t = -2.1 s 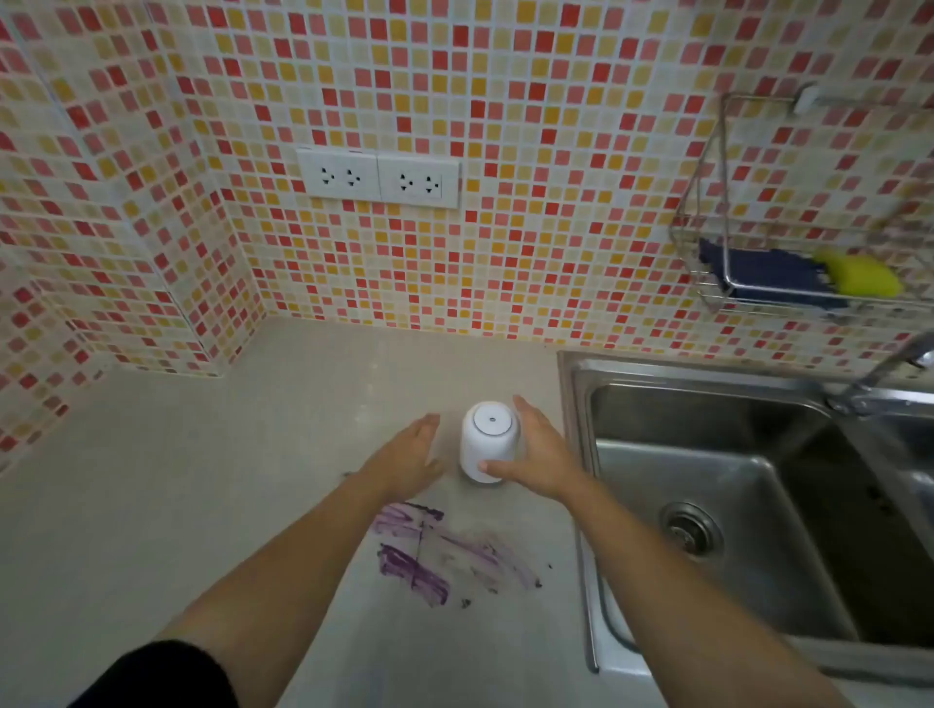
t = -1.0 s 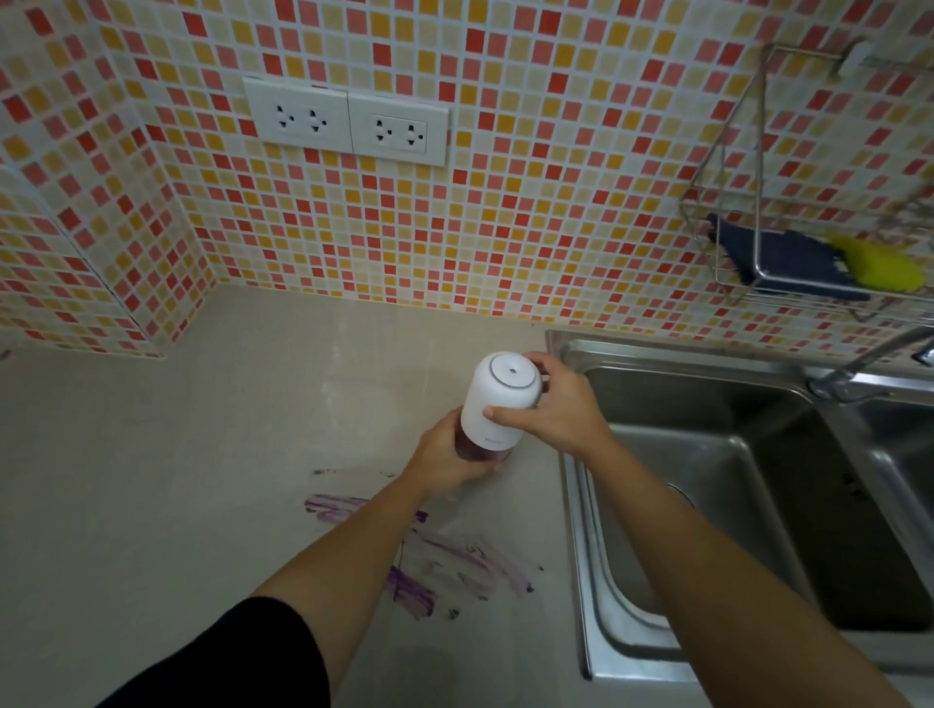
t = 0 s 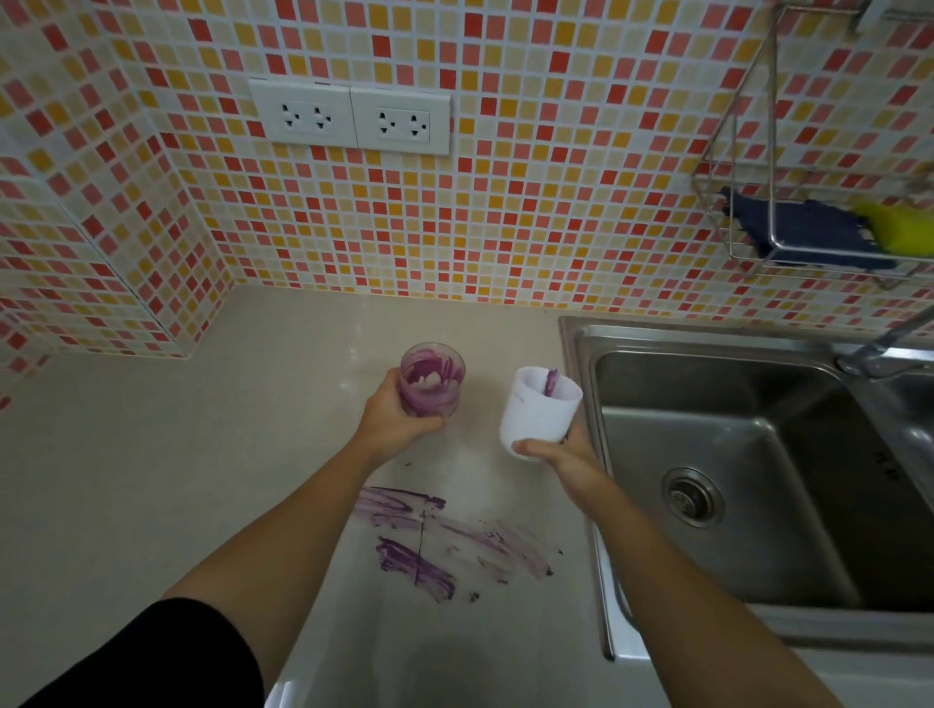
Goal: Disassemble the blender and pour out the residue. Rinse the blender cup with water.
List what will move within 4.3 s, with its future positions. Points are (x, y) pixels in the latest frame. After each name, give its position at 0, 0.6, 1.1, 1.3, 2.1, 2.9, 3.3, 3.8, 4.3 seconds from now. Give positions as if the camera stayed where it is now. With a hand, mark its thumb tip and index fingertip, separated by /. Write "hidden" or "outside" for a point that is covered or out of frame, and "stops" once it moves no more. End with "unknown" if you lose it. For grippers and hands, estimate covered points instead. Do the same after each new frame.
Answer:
white blender motor body: (539, 413) (511, 417) (490, 423) stops
clear blender cup: (430, 380) (455, 333) (763, 353) (802, 394) (805, 415) (813, 397) (836, 392) (869, 410) (862, 422)
small white blending rod: (550, 382) (513, 408) stops
chrome faucet handle: (857, 363) (857, 363) (857, 363) (857, 363) (857, 363) (871, 369) (878, 379) stops
left hand: (443, 423)/(422, 374) (482, 374)/(459, 311) (775, 402)/(744, 320) (831, 440)/(781, 366) (757, 425)/(807, 397) (831, 436)/(802, 382) (871, 430)/(819, 378) (890, 447)/(856, 400) (884, 460)/(854, 413)
right hand: (510, 452)/(539, 404) (500, 475)/(536, 401) (758, 454)/(781, 403) (857, 465)/(872, 424) (913, 520)/(901, 476) (882, 426)/(876, 365) (870, 433)/(869, 388) (899, 471)/(898, 433) (903, 471)/(898, 432)

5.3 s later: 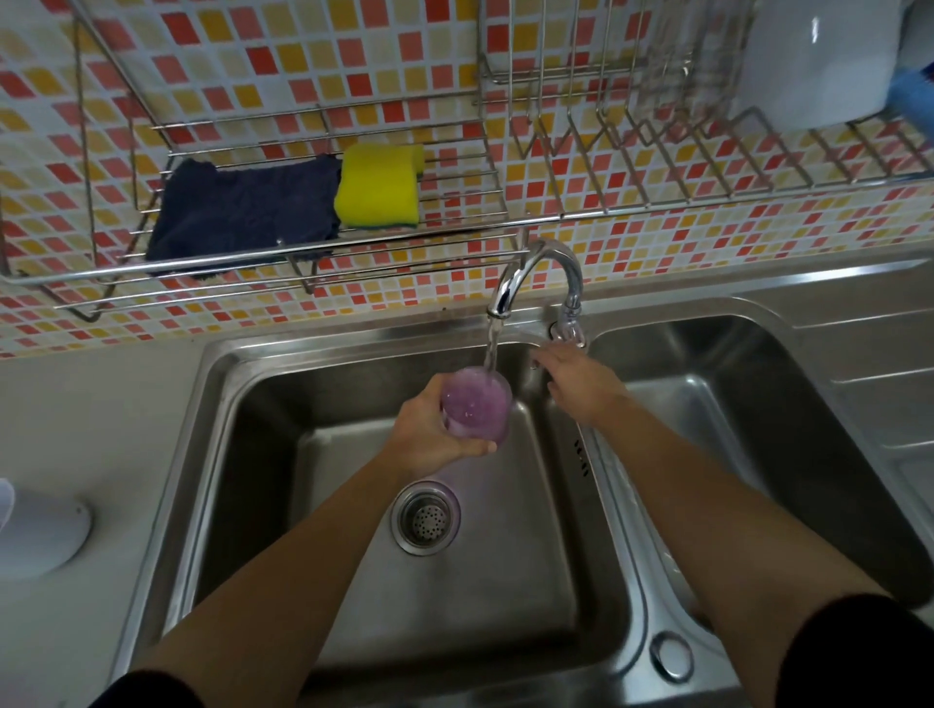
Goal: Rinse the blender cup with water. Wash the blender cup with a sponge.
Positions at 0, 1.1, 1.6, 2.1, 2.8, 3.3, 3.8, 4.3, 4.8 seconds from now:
clear blender cup: (476, 404) (466, 434) (427, 443) (407, 427) (286, 429) (286, 424) (308, 447) (337, 458) (339, 452)
yellow sponge: (379, 185) (379, 185) (379, 185) (379, 185) (364, 168) (295, 278) (377, 469) (387, 478) (387, 477)
left hand: (495, 448)/(470, 385) (464, 481)/(451, 411) (411, 461)/(430, 396) (414, 470)/(391, 394) (322, 502)/(278, 369) (308, 509)/(276, 384) (356, 508)/(289, 419) (372, 541)/(311, 383) (366, 510)/(304, 394)
right hand: (556, 378)/(534, 350) (585, 459)/(596, 415) (584, 461)/(598, 413) (562, 438)/(580, 393) (319, 202)/(370, 166) (344, 332)/(262, 222) (405, 528)/(340, 442) (388, 488)/(405, 478) (440, 499)/(389, 511)

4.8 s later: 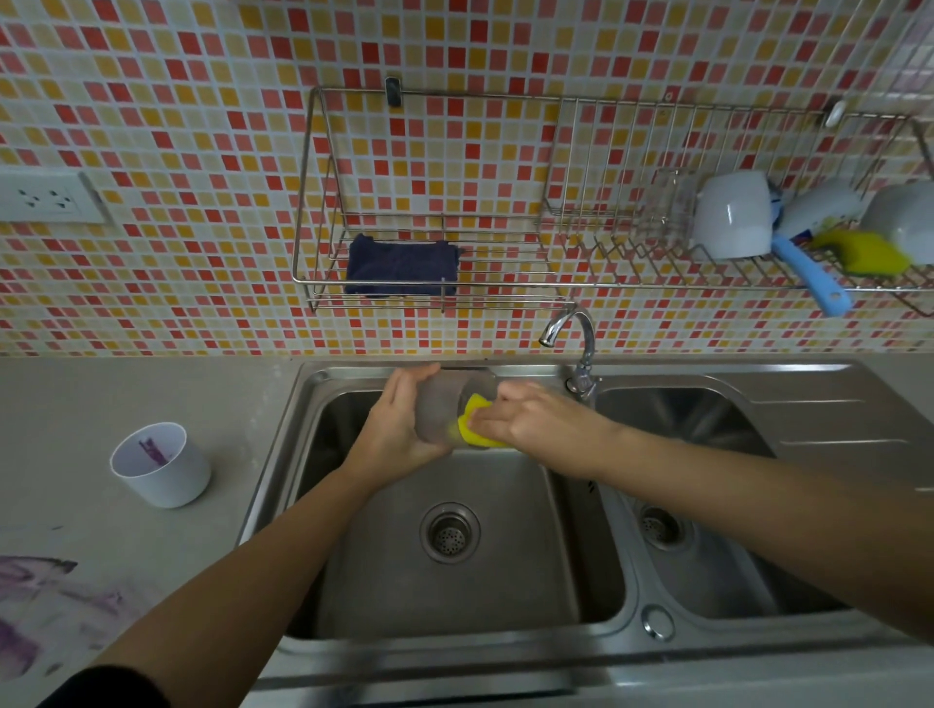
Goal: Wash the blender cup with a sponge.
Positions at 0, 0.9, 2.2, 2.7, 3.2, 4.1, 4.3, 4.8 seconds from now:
clear blender cup: (450, 406) (464, 424) (496, 426) (498, 427) (497, 420) (499, 423) (506, 423) (481, 422)
yellow sponge: (479, 423) (499, 451) (516, 442) (524, 442) (528, 452) (526, 438) (529, 454) (527, 321)
left hand: (462, 446)/(434, 368) (482, 463)/(450, 382) (509, 472)/(491, 391) (522, 470)/(496, 392) (511, 462)/(484, 389) (508, 465)/(483, 390) (514, 465)/(486, 391) (482, 455)/(452, 383)
right hand: (512, 438)/(482, 440) (526, 446)/(497, 446) (546, 464)/(544, 475) (556, 462)/(538, 459) (572, 464)/(518, 450) (575, 451)/(557, 463) (570, 455)/(537, 465) (548, 348)/(521, 293)

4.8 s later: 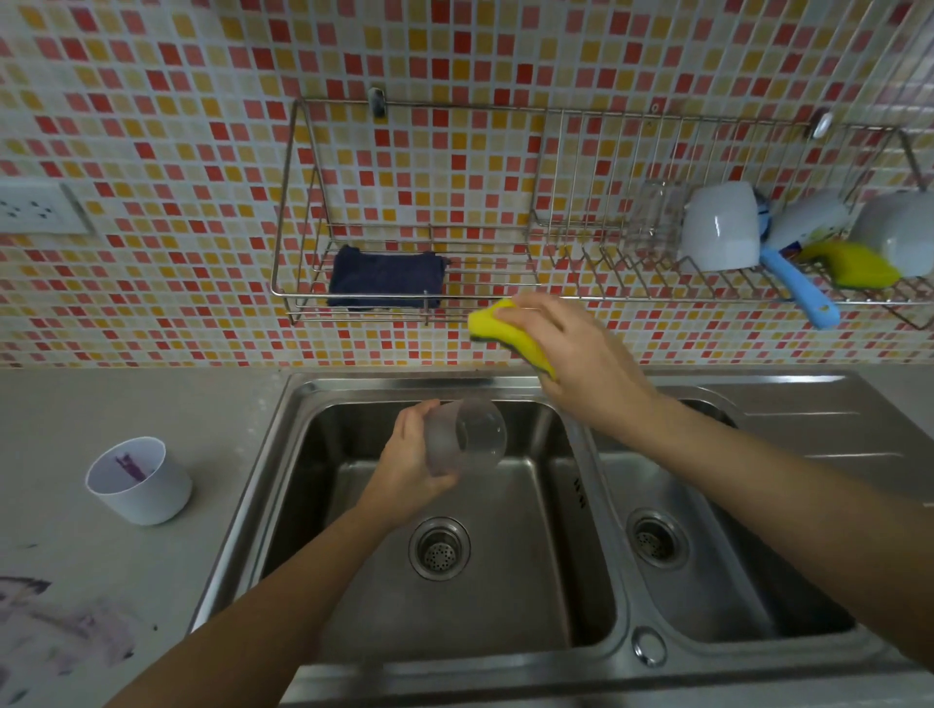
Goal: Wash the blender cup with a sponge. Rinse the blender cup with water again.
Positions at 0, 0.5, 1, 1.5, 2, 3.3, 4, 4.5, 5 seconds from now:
clear blender cup: (466, 436) (434, 438) (465, 429) (506, 405) (518, 409) (519, 429) (513, 429) (492, 471) (474, 455)
yellow sponge: (509, 334) (470, 259) (484, 272) stops
left hand: (466, 471)/(436, 397) (444, 475)/(406, 398) (486, 474)/(449, 407) (532, 436)/(489, 395) (540, 439)/(508, 401) (535, 460)/(513, 421) (529, 461)/(508, 420) (495, 504)/(482, 448) (447, 490)/(484, 443)
right hand: (531, 362)/(502, 307) (466, 271)/(490, 240) (601, 346)/(605, 340) (555, 444)/(562, 389) (560, 466)/(560, 415) (590, 441)/(593, 411) (579, 381)/(579, 393) (577, 491)/(592, 461) (581, 497)/(593, 463)

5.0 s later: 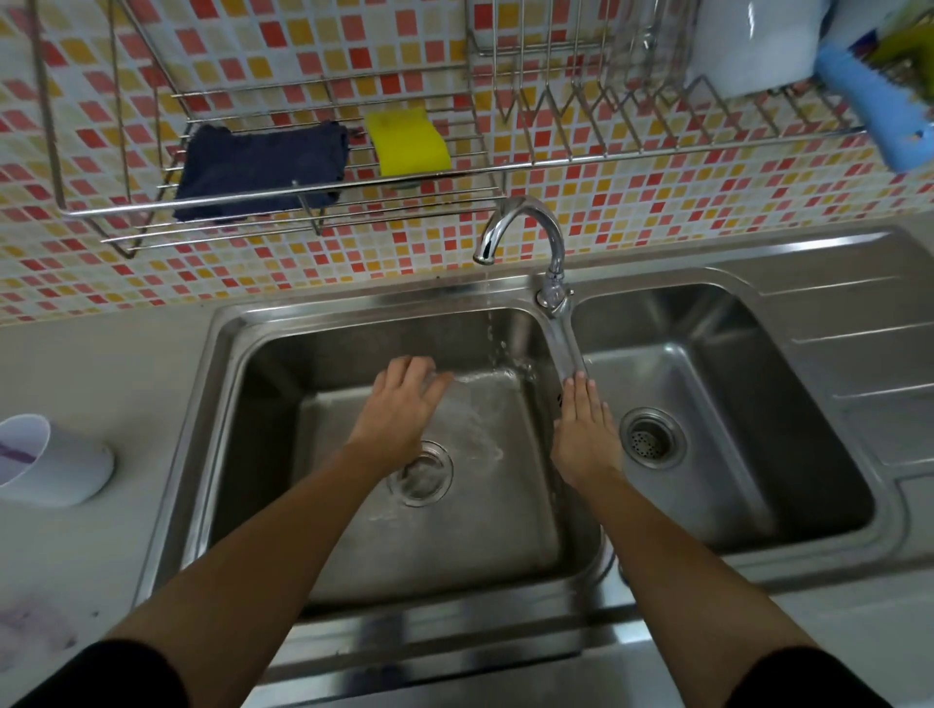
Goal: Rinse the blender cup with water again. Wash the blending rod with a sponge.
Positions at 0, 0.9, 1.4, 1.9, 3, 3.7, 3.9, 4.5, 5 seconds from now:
clear blender cup: (432, 387) outside outside stops
small white blending rod: (15, 454) (15, 454) (15, 454) (15, 454) outside (202, 333) (265, 323) (343, 347) (414, 395)
yellow sponge: (407, 143) (407, 143) (407, 143) (407, 143) (407, 143) (407, 143) (402, 128) (402, 313) (449, 351)
left hand: (405, 430)/(443, 372) outside outside outside outside (134, 311)/(145, 329) (199, 305)/(213, 320) (315, 372)/(325, 371) (401, 402)/(407, 407)
right hand: (564, 416)/(577, 376) (156, 453)/(179, 400) (119, 493)/(173, 438) (48, 480)/(91, 406) (65, 456)/(63, 361) (371, 126)/(438, 43) (364, 157)/(422, 77) (378, 345)/(399, 237) (452, 368)/(445, 306)

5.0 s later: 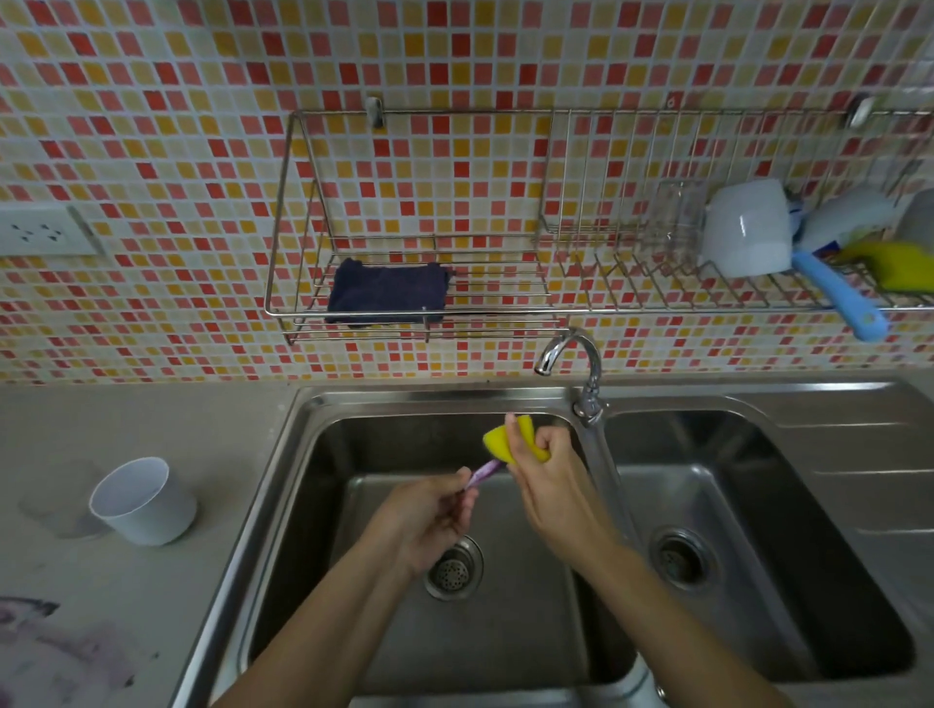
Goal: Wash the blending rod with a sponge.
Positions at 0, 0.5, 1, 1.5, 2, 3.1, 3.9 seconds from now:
small white blending rod: (483, 473) (496, 480) (514, 473) (524, 476) (523, 484) (519, 479) (511, 457)
yellow sponge: (512, 441) (525, 455) (556, 444) (560, 453) (554, 467) (555, 462) (569, 445)
left hand: (473, 477)/(479, 481) (493, 480)/(502, 484) (501, 481)/(515, 489) (512, 486)/(514, 480) (519, 492)/(519, 480) (513, 481)/(521, 486) (490, 467)/(498, 468)
right hand: (517, 453)/(514, 404) (533, 464)/(546, 403) (544, 467)/(557, 405) (546, 477)/(559, 418) (554, 485)/(569, 426) (552, 484)/(582, 426) (562, 450)/(595, 403)

